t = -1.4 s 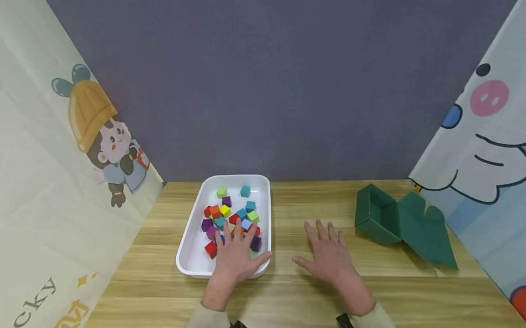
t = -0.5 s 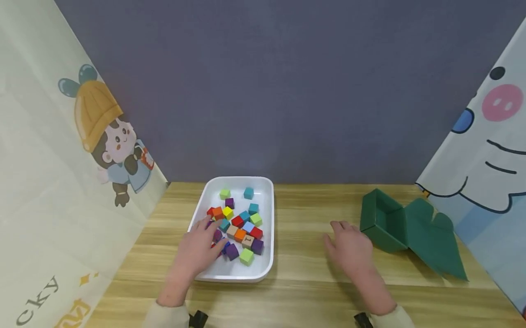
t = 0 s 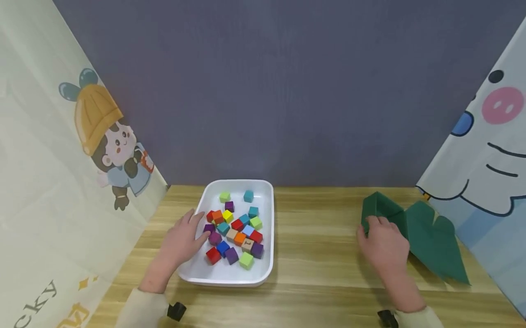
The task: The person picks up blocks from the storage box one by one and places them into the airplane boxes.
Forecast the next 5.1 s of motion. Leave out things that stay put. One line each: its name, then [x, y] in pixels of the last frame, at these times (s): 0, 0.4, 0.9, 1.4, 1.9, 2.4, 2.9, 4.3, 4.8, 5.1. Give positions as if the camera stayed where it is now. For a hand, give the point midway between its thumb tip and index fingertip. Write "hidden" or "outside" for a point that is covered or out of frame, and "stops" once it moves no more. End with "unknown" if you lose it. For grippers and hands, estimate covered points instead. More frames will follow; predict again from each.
green cardboard box with open lid: [404, 228] [403, 222] [397, 225] [382, 224] [362, 223] [349, 223] [335, 223] [322, 222] [315, 218] [315, 218]
left hand: [207, 227] [201, 219] stops
right hand: [368, 228] [382, 229] [371, 232] [354, 237] [338, 241] [326, 246] [314, 246] [295, 245] [268, 221] [249, 200]

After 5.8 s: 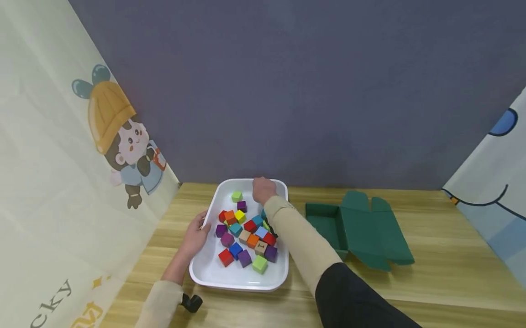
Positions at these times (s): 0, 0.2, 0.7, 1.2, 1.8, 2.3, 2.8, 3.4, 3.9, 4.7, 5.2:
teal cube: [266, 195] [267, 195] [271, 193] [311, 204] [310, 213] stops
right hand: [258, 192] [258, 192] [272, 190] [312, 204] [314, 213] [314, 215] [312, 207] [309, 213] [291, 210] [265, 214] [268, 209]

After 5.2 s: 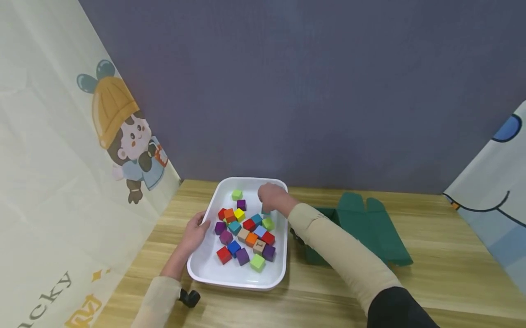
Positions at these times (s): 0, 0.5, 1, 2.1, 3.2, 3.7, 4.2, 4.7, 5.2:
teal cube: [265, 211] [298, 200] [314, 213] stops
orange cube: [229, 215] [229, 215] [229, 215] [229, 215] [229, 215] [229, 215] [229, 212] [229, 210] [286, 207]
right hand: [267, 209] [300, 200] [320, 214] [317, 221] [319, 218] [254, 221] [226, 218] [230, 213] [286, 209]

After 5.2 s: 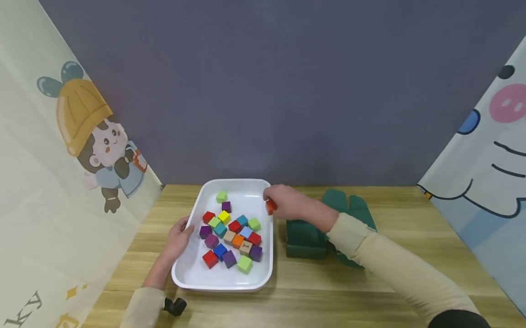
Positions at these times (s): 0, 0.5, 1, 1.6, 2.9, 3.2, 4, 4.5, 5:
orange cube: [270, 207] [308, 208] [308, 211] stops
yellow cube: [224, 217] [224, 217] [224, 217] [224, 217] [224, 217] [224, 217] [222, 217] [220, 218] [233, 207]
right hand: [270, 209] [310, 211] [312, 215] [314, 217] [315, 216] [300, 216] [219, 220] [221, 220] [235, 210]

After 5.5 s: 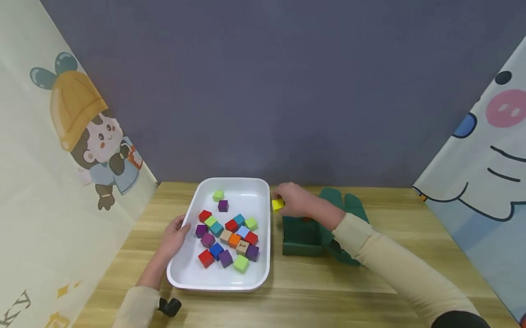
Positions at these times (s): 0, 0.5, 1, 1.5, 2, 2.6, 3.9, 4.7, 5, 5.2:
yellow cube: [278, 204] [292, 214] [288, 217] [290, 228] [289, 224] stops
right hand: [279, 208] [295, 217] [292, 220] [294, 227] [294, 227] [295, 224] [292, 220] [228, 210] [221, 207] [222, 208]

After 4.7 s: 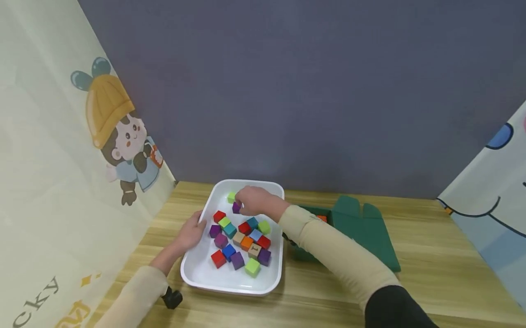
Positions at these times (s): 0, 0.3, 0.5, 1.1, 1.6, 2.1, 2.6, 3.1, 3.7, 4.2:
purple cube: [237, 208] [237, 208] [237, 208] [237, 207] [282, 213] [309, 220] [311, 223] [310, 226] [309, 226] hidden
right hand: [242, 213] [236, 209] [236, 209] [237, 208] [281, 219] [312, 225] [314, 228] [313, 228] [311, 228] [299, 242]

